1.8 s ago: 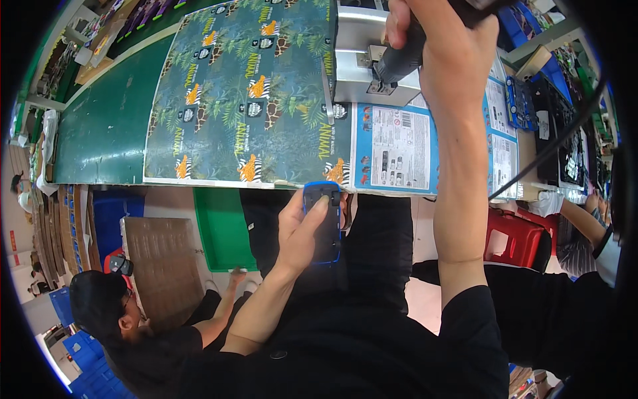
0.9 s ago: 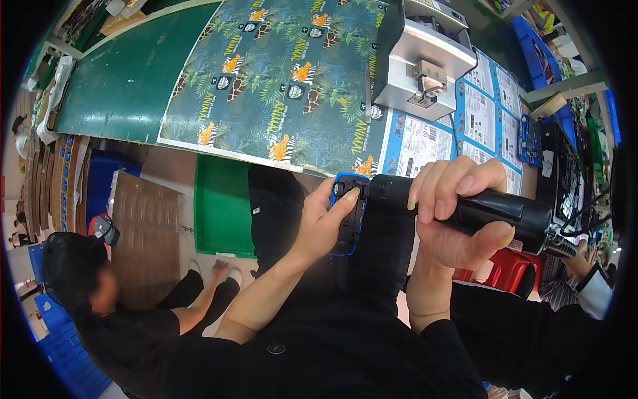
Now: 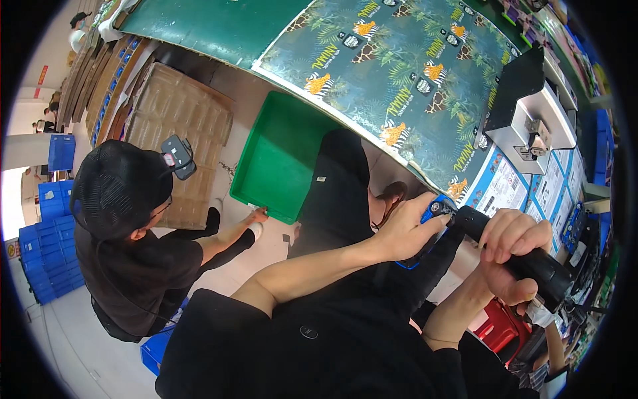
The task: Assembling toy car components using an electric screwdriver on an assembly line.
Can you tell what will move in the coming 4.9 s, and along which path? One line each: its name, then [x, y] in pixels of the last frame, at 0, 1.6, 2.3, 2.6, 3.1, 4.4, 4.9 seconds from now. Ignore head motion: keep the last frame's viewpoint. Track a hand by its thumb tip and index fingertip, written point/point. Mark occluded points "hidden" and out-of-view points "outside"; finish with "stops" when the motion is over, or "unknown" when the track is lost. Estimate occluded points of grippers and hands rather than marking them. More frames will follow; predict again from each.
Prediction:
black electric screwdriver: [513, 254] [578, 167] [468, 273] [473, 294] [486, 318] [548, 245] [563, 229]
blue toy car: [424, 231] [283, 178] [347, 168] [364, 179] [406, 196] [426, 71] hidden
cardboard sheet with clear plastic tray: [179, 145] [179, 145] [179, 145] [179, 145] [179, 145] [179, 145] [273, 160]
left hand: [445, 219]/[445, 210] [289, 175]/[287, 170] [362, 177]/[359, 131] [379, 191]/[379, 141] [425, 207]/[424, 172] [413, 97]/[436, 58] [243, 146]/[234, 140]
right hand: [525, 308]/[521, 246] [607, 164]/[600, 156] [517, 350]/[503, 278] [505, 372]/[505, 287] [478, 393]/[482, 340] [565, 242]/[562, 230] [516, 258]/[524, 260]

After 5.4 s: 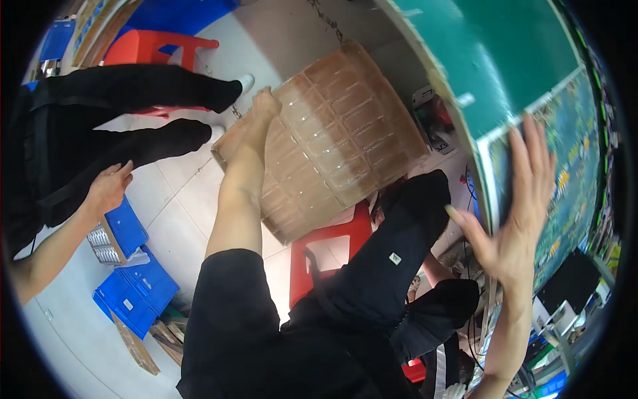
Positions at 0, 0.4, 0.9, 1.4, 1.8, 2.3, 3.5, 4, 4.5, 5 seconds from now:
blue toy car: hidden hidden hidden hidden hidden hidden hidden [522, 398] [527, 352] outside
cardboard sheet with clear plastic tray: [324, 140] [325, 138] [342, 208] [345, 177] stops
left hand: [272, 98]/[267, 87] [277, 101]/[277, 96] [325, 220]/[324, 202] [312, 125]/[305, 112] [310, 117]/[308, 113] [309, 118]/[309, 113] [378, 197]/[384, 195] [591, 296]/[593, 291] [548, 331]/[557, 335] [446, 379]/[462, 374]

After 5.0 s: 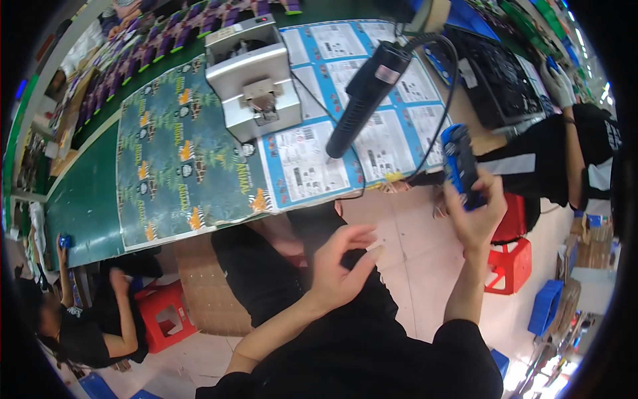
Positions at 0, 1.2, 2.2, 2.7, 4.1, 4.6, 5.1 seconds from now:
black electric screwdriver: [367, 97] [367, 97] [367, 97] [367, 97] [374, 120] [352, 120] [332, 123]
blue toy car: [462, 167] [319, 254] [288, 265] [260, 262] [248, 180] [238, 188] [241, 198]
left hand: [373, 253]/[370, 227] [338, 251]/[333, 229] [338, 259]/[328, 232] [303, 243]/[295, 220] [244, 137]/[267, 147] [239, 154]/[253, 155] [248, 165]/[257, 158]
right hand: [452, 188]/[475, 189] [319, 236]/[314, 227] [324, 243]/[320, 236] [292, 225]/[285, 222] [409, 74]/[389, 65] [368, 94]/[360, 76] [348, 105]/[336, 84]

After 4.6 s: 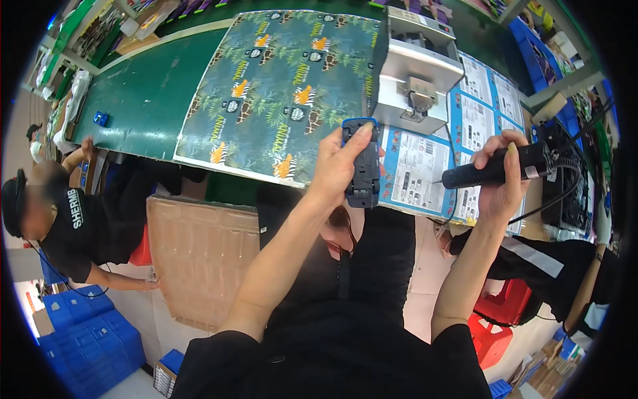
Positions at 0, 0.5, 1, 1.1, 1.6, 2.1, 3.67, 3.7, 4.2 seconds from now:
black electric screwdriver: [498, 168] [496, 164] [512, 101] [495, 93] [513, 139] [483, 158] [506, 153] [511, 147] [466, 63]
blue toy car: [361, 163] [363, 173] [372, 177] [372, 176] [374, 174] [370, 175] [347, 156] stops
left hand: [368, 130]/[374, 136] [374, 144]/[380, 142] [389, 152]/[390, 151] [389, 152]/[390, 151] [391, 152]/[390, 148] [387, 154]/[389, 148] [353, 153]/[349, 127] [356, 157]/[350, 127] [357, 159]/[352, 129]
right hand: [509, 151]/[505, 131] [501, 154]/[495, 130] [497, 68]/[502, 66] [480, 54]/[483, 59] [540, 126]/[527, 111] [482, 148]/[493, 138] [498, 128]/[494, 120] [513, 123]/[504, 114] [440, 14]/[446, 43]

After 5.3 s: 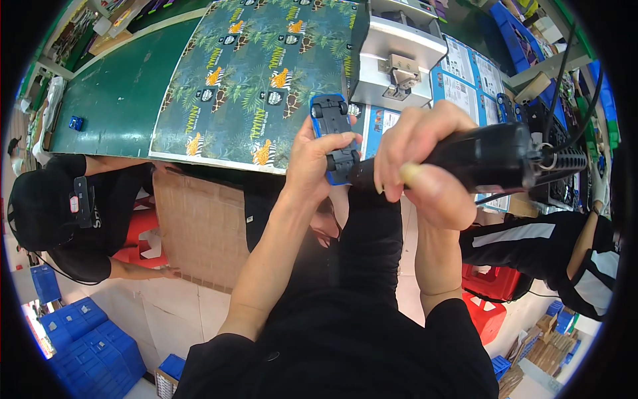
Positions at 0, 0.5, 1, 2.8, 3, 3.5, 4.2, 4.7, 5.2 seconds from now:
black electric screwdriver: [449, 165] [437, 176] [490, 203] [457, 158] [457, 160] [456, 156] [525, 201] [519, 191] [528, 111]
blue toy car: [335, 139] [333, 139] [332, 142] [324, 107] [259, 107] [95, 83] hidden hidden hidden
blue toy car: [505, 110] [505, 110] [505, 110] [505, 110] [505, 110] [505, 110] [505, 110] [503, 119] [343, 157]
left hand: [349, 136]/[339, 110] [351, 135]/[346, 114] [306, 108]/[347, 113] [331, 147]/[330, 84] [268, 151]/[279, 94] [150, 96]/[130, 96] [503, 108]/[488, 82] [508, 116]/[496, 96] [334, 121]/[344, 127]
right hand: [425, 167]/[430, 151] [396, 214]/[407, 178] [497, 233]/[494, 188] [457, 136]/[457, 133] [460, 139]/[459, 142] [464, 138]/[460, 133] [508, 183]/[518, 180] [500, 184]/[509, 175] [517, 79]/[515, 70]

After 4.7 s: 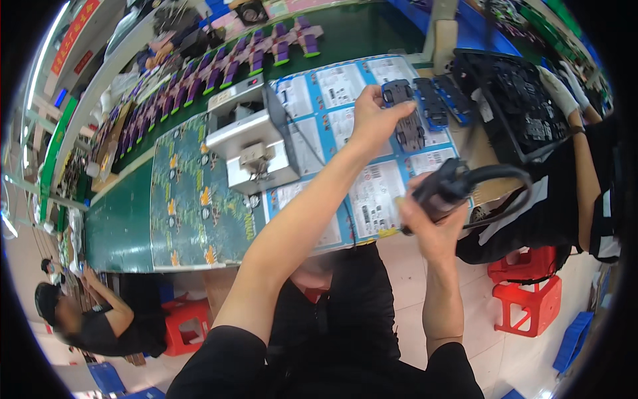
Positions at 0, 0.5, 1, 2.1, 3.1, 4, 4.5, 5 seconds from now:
black electric screwdriver: [437, 195] [273, 156] [225, 135] [226, 226] [219, 144] [222, 241] [231, 260] [225, 253]
blue toy car: [404, 116] [238, 248] [237, 245] [246, 251] [226, 234] [231, 230] [244, 231] [233, 230]
left hand: [411, 106]/[393, 94] [231, 223]/[245, 221] [245, 223]/[252, 215] [260, 230]/[263, 221] [235, 229]/[233, 208] [247, 222]/[241, 205] [261, 226]/[259, 210] [242, 216]/[248, 205]
right hand: [398, 205]/[414, 184] [244, 140]/[248, 125] [199, 133]/[213, 133] [205, 228]/[218, 215] [195, 137]/[199, 126] [212, 238]/[215, 230] [215, 284]/[225, 269] [210, 277]/[219, 260]

